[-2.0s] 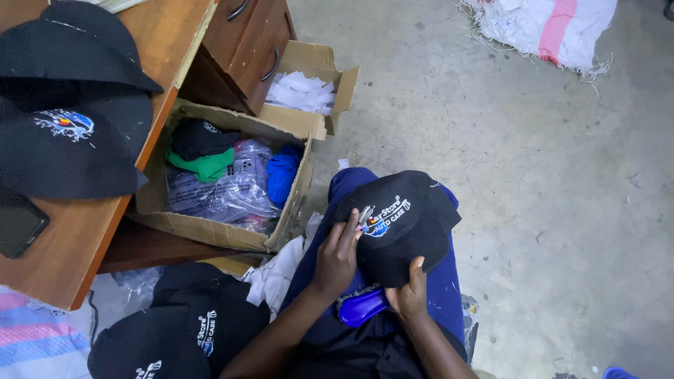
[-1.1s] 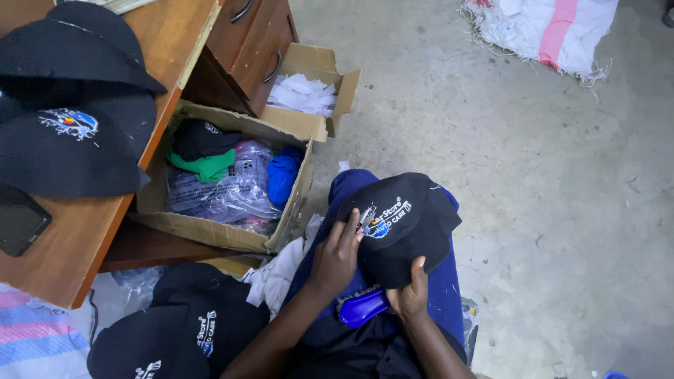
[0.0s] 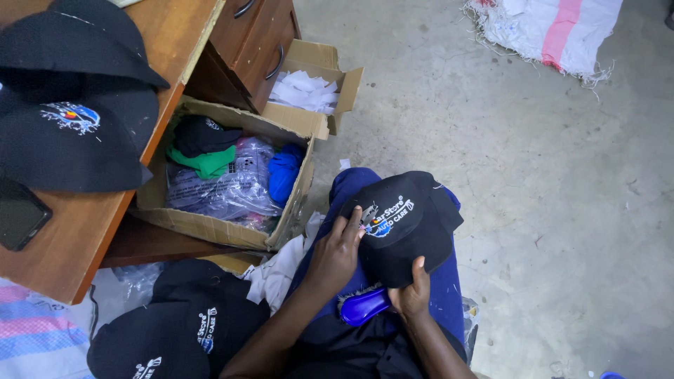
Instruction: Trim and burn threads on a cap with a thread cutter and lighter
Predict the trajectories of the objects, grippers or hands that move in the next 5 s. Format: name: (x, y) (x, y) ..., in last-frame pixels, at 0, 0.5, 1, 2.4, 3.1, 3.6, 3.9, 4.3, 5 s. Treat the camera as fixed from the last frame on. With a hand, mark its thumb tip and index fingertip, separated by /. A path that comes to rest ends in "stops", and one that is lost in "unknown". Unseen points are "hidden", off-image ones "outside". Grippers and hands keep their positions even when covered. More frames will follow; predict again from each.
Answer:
black embroidered cap: (394, 226) (394, 228) (395, 226) (397, 225) (395, 226) (396, 226) (397, 227) (401, 218) (505, 263)
pink thread cutter: (363, 221) (362, 222) (365, 220) (359, 219) (351, 221) (356, 224) (359, 224) (420, 264) (493, 321)
left hand: (363, 240)/(361, 214) (362, 240)/(361, 215) (368, 243)/(360, 214) (354, 233)/(359, 214) (351, 240)/(347, 218) (354, 238)/(355, 221) (356, 238)/(358, 220) (408, 286)/(415, 271) (367, 231)/(366, 236)
right hand: (423, 264)/(409, 242) (424, 264)/(408, 241) (425, 263)/(409, 240) (436, 258)/(417, 232) (438, 257)/(417, 232) (435, 260)/(417, 235) (432, 263)/(416, 238) (415, 270)/(408, 264) (511, 315)/(510, 320)

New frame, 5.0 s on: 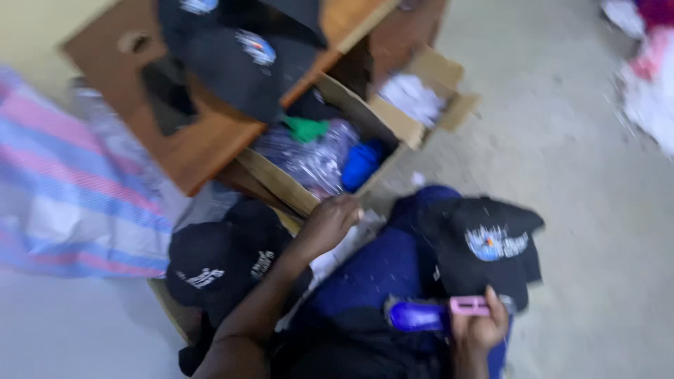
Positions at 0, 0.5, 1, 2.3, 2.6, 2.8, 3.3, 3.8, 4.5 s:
black embroidered cap: (490, 251) (436, 194) (416, 199) (419, 203) stops
pink thread cutter: (477, 305) (435, 259) (405, 255) (401, 259) (400, 259) stops
purple lighter: hidden (379, 284) hidden (365, 215) (359, 218) (365, 215) (368, 211) (370, 211) (368, 204)
blue brush: (417, 315) (377, 252) (363, 255) stops
left hand: (357, 218)/(357, 223) (362, 266)/(386, 245) (384, 314)/(386, 295) (371, 216)/(374, 214) (361, 203)/(370, 234) (366, 203)/(368, 229) (369, 201)/(371, 227) (368, 202)/(372, 228) (361, 197)/(372, 221)
right hand: (494, 299)/(493, 304) (458, 251)/(453, 236) (419, 251)/(428, 235) (408, 250)/(426, 230) (409, 253)/(426, 233) (409, 254)/(424, 234) (406, 252)/(421, 233) (404, 252)/(420, 232) (395, 250)/(403, 238)

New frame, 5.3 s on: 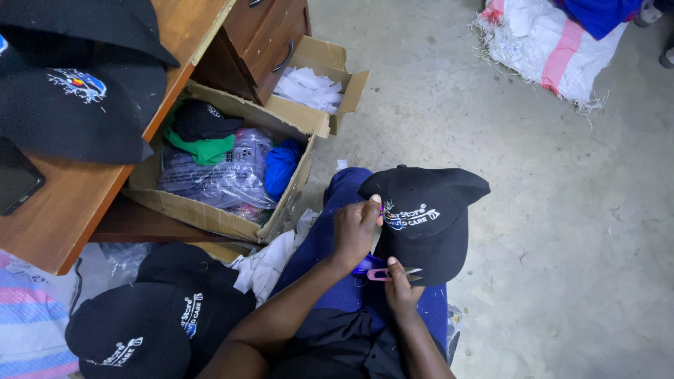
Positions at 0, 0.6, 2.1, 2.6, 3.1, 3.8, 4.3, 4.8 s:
purple lighter: (379, 212) (377, 209) (393, 217) hidden hidden (381, 196) (382, 200) (382, 206)
left hand: (376, 204)/(381, 231) (374, 202)/(378, 229) (398, 224)/(389, 241) (396, 216)/(384, 234) (402, 211)/(386, 232) (377, 192)/(369, 213) (387, 191)/(377, 214) (384, 200)/(393, 200)
right hand: (393, 264)/(395, 263) (394, 264)/(400, 264) (397, 259)/(408, 243) (388, 261)/(395, 246) (385, 266)/(374, 256) (400, 256)/(417, 240) (395, 258)/(403, 245) (395, 258)/(409, 241)

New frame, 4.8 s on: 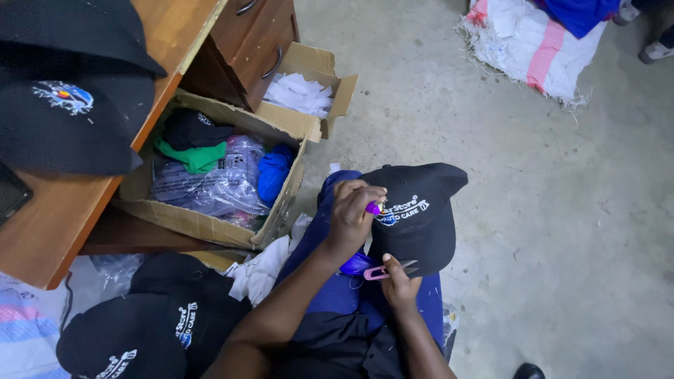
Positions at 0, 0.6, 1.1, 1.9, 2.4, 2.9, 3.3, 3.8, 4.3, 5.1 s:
pink thread cutter: (390, 271) (396, 269) (396, 271) (396, 269) (405, 263) (412, 262) (379, 233) (367, 217) stops
purple lighter: (373, 208) (354, 189) (365, 215) (369, 212) (358, 316) (344, 330) stops
left hand: (374, 203)/(383, 203) (370, 199)/(363, 199) (363, 206)/(361, 240) (366, 208)/(364, 228) (359, 322)/(358, 321) (401, 275)/(407, 261) (373, 257)/(390, 227) (364, 231)/(370, 212) (369, 232)/(373, 213) (371, 234)/(378, 214)
right hand: (389, 260)/(402, 243) (397, 259)/(420, 240) (396, 260)/(414, 246) (396, 259)/(419, 241) (409, 252)/(420, 235) (415, 250)/(413, 242) (439, 256)/(423, 233) (444, 261)/(434, 235) (446, 260)/(437, 231) (450, 263)/(438, 233)

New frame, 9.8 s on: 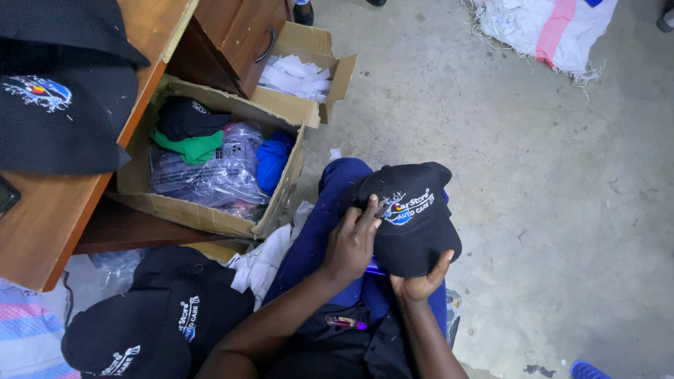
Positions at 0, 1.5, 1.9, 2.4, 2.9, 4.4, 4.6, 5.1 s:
pink thread cutter: (378, 208) (381, 210) (382, 212) (382, 212) (384, 214) (384, 210) (384, 210) (393, 215)
left hand: (378, 229)/(377, 204) (380, 226)/(380, 206) (381, 228)/(380, 207) (381, 229)/(379, 207) (382, 232)/(382, 209) (387, 228)/(384, 206) (386, 228)/(382, 205) (396, 232)/(396, 209)

